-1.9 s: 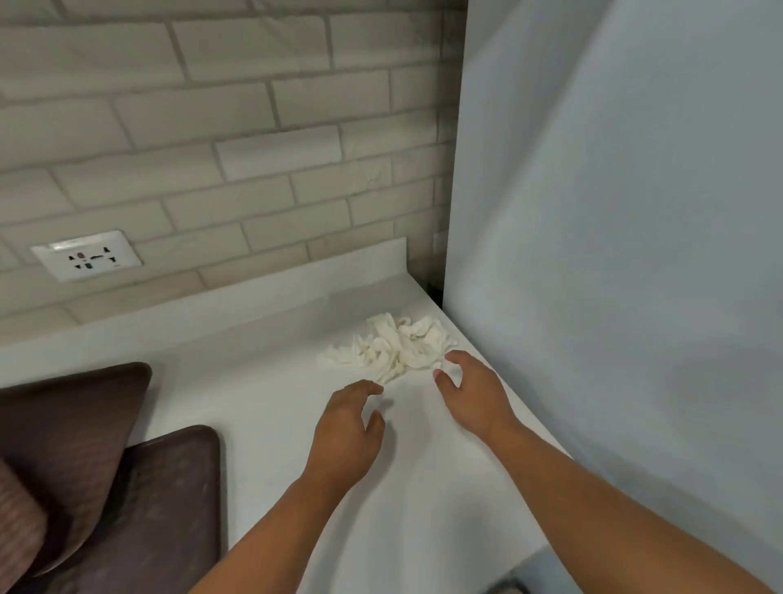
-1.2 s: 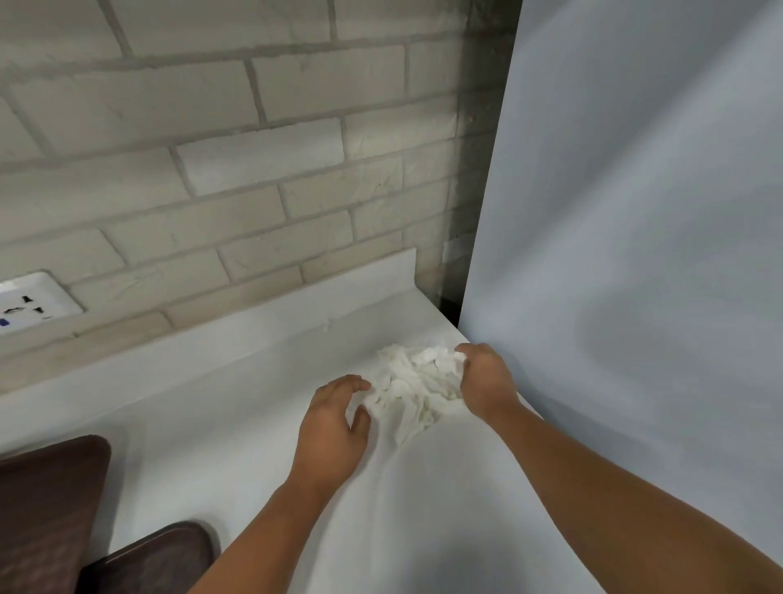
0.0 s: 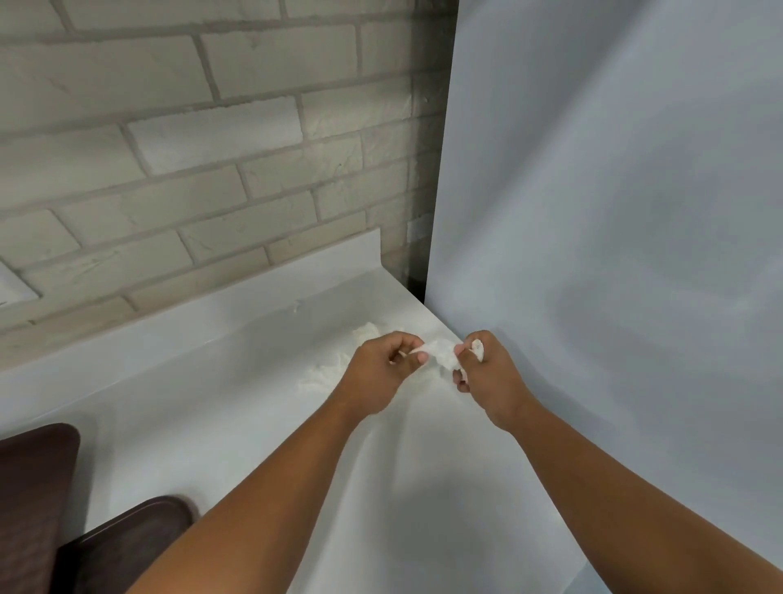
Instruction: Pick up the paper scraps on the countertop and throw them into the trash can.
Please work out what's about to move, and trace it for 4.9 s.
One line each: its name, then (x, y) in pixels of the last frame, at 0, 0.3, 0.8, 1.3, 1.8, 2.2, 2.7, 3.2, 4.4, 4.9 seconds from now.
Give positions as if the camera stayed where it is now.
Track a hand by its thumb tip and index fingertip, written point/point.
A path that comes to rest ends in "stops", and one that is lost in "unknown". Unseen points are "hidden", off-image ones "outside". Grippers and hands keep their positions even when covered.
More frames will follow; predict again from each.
crumpled white paper scrap: (445, 354) (445, 396) (477, 373) (513, 402) (705, 567) outside outside outside outside hidden
small white paper scrap: (383, 393) (383, 394) (382, 395) (383, 439) (497, 561) outside outside outside hidden hidden
left hand: (426, 354)/(423, 352) (432, 400)/(437, 391) (391, 408)/(380, 396) (363, 440)/(377, 431) (543, 548)/(498, 593) outside outside outside outside outside
right hand: (459, 344)/(460, 353) (438, 368)/(430, 375) (442, 372)/(473, 383) (475, 388)/(485, 413) (636, 506)/(680, 567) outside outside outside outside outside

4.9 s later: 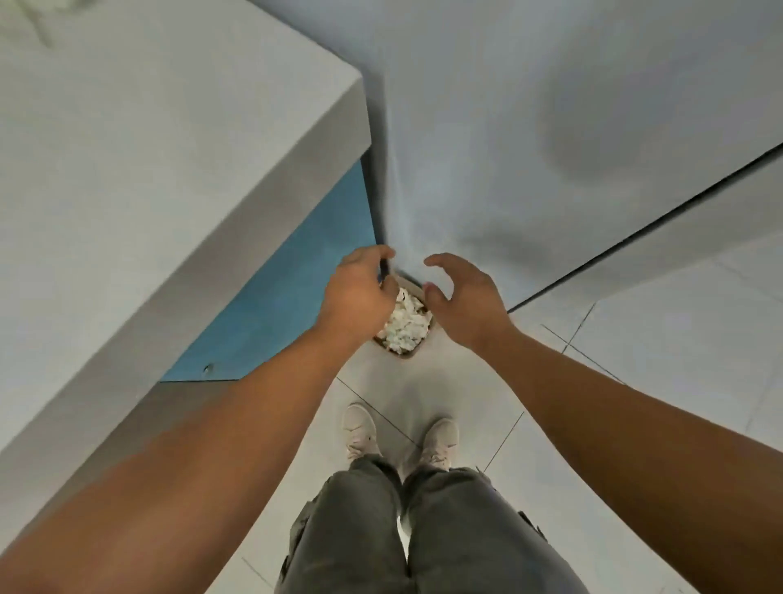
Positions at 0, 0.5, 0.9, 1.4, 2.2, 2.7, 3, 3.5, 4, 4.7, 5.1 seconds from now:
crumpled white paper scrap: outside outside outside outside outside outside outside outside (452, 223) (431, 325) (426, 349)
small white paper scrap: hidden hidden (52, 61) (52, 61) (83, 54) (114, 101) (45, 77) (179, 84) hidden hidden (389, 318)
left hand: (387, 277)/(390, 251) (199, 137)/(192, 88) outside outside (20, 15)/outside (4, 74)/(31, 54) outside outside/(62, 54) (362, 249)/(367, 275) (382, 307)/(375, 329) (384, 331)/(392, 316)
right hand: (432, 287)/(428, 264) (281, 132)/(261, 84) (40, 5)/outside outside outside outside outside outside (418, 188)/(455, 243) (416, 312)/(420, 333) (426, 340)/(422, 346)

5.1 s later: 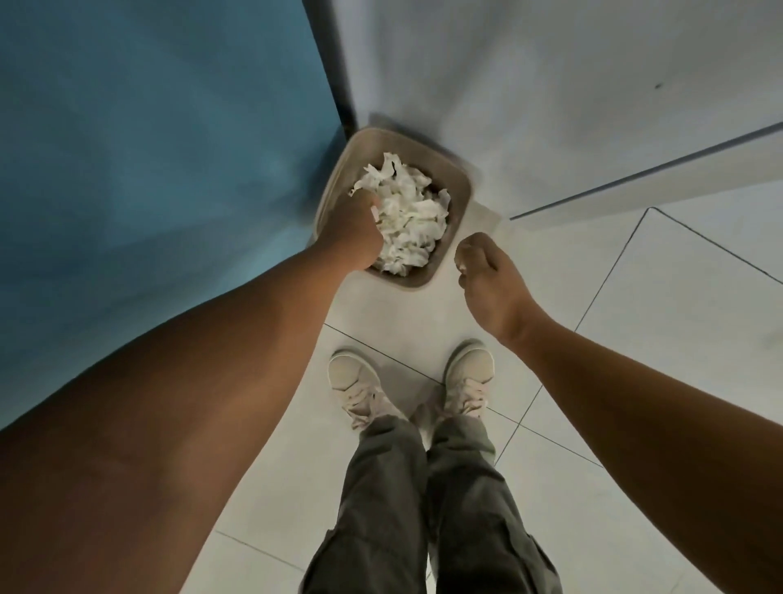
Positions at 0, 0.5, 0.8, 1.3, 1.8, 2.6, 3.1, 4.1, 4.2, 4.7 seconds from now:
crumpled white paper scrap: (461, 266) (426, 216) (393, 211) hidden hidden hidden hidden hidden hidden hidden
left hand: (368, 241)/(376, 208) (354, 229)/(353, 196) (339, 227)/(343, 197) (354, 166)/(356, 85) unknown
right hand: (463, 250)/(456, 264) (413, 215)/(408, 209) (380, 224)/(391, 194) (461, 176)/(458, 119) unknown

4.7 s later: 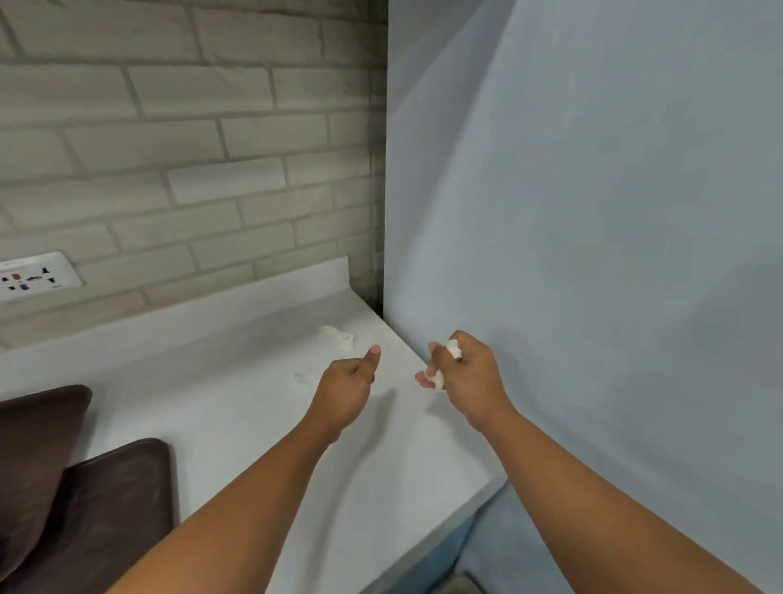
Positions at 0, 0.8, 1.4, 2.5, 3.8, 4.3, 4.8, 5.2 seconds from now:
twisted white paper strip: (447, 361) hidden hidden outside hidden hidden hidden hidden
small white paper scrap: (306, 378) (306, 378) (306, 378) (306, 378) (306, 378) (306, 378) (306, 378) (319, 363)
left hand: (379, 344)/(353, 384) outside outside outside (514, 588)/(519, 550) (416, 452)/(415, 423) (330, 377)/(322, 360) (304, 363)/(311, 370)
right hand: (435, 346)/(446, 363) outside outside outside outside/(543, 592) (466, 464)/(459, 432) (379, 396)/(372, 379) (345, 363)/(344, 350)

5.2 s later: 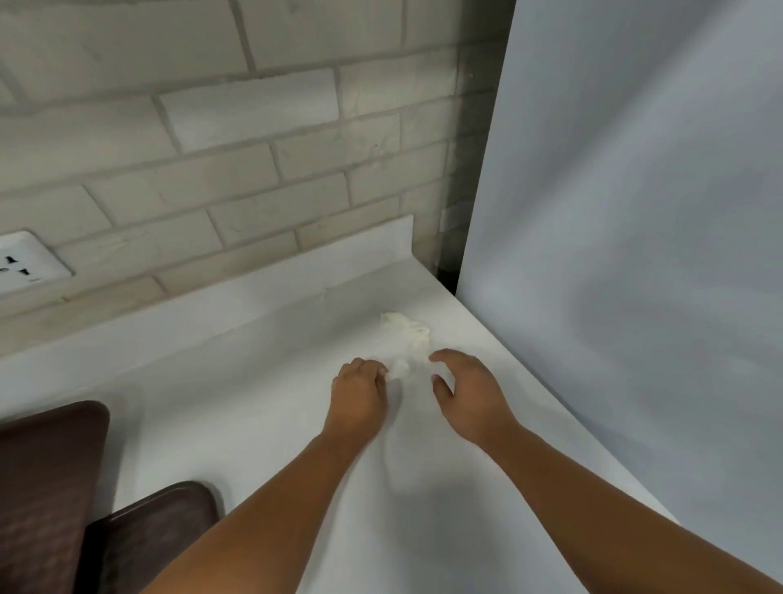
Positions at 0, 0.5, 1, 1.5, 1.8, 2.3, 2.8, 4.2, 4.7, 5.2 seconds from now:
crumpled white paper scrap: (407, 329) (389, 325) (413, 330) (467, 358) (591, 443) hidden hidden outside hidden hidden
small white paper scrap: (394, 370) (321, 300) (329, 297) (383, 343) (475, 429) hidden hidden outside hidden hidden
left hand: (375, 372)/(383, 378) (318, 307)/(323, 302) (320, 302)/(330, 304) (397, 318)/(382, 363) (497, 388)/(464, 452) outside outside outside outside outside
right hand: (435, 378)/(430, 357) (392, 338)/(391, 332) (417, 328)/(426, 338) (442, 345)/(478, 373) (565, 416)/(618, 472) outside outside outside outside outside

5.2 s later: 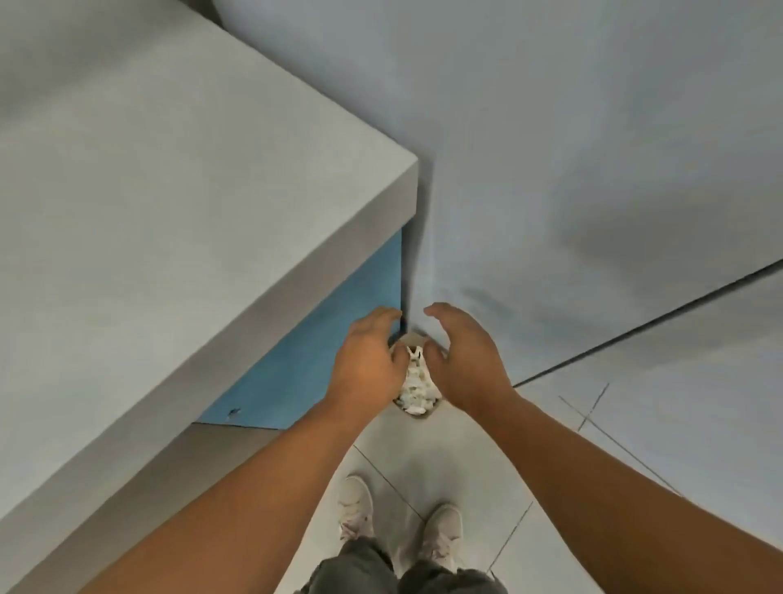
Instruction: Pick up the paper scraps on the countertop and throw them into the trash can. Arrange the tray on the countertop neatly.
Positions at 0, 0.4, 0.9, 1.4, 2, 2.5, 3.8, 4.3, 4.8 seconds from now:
brown plastic tray: hidden outside outside outside outside outside (182, 213) (213, 196) (213, 196)
left hand: (401, 345)/(399, 313) (228, 285)/(200, 221) outside outside outside unknown
right hand: (429, 341)/(427, 312) (339, 273)/(320, 211) outside outside outside outside (293, 116)/(286, 116) outside outside

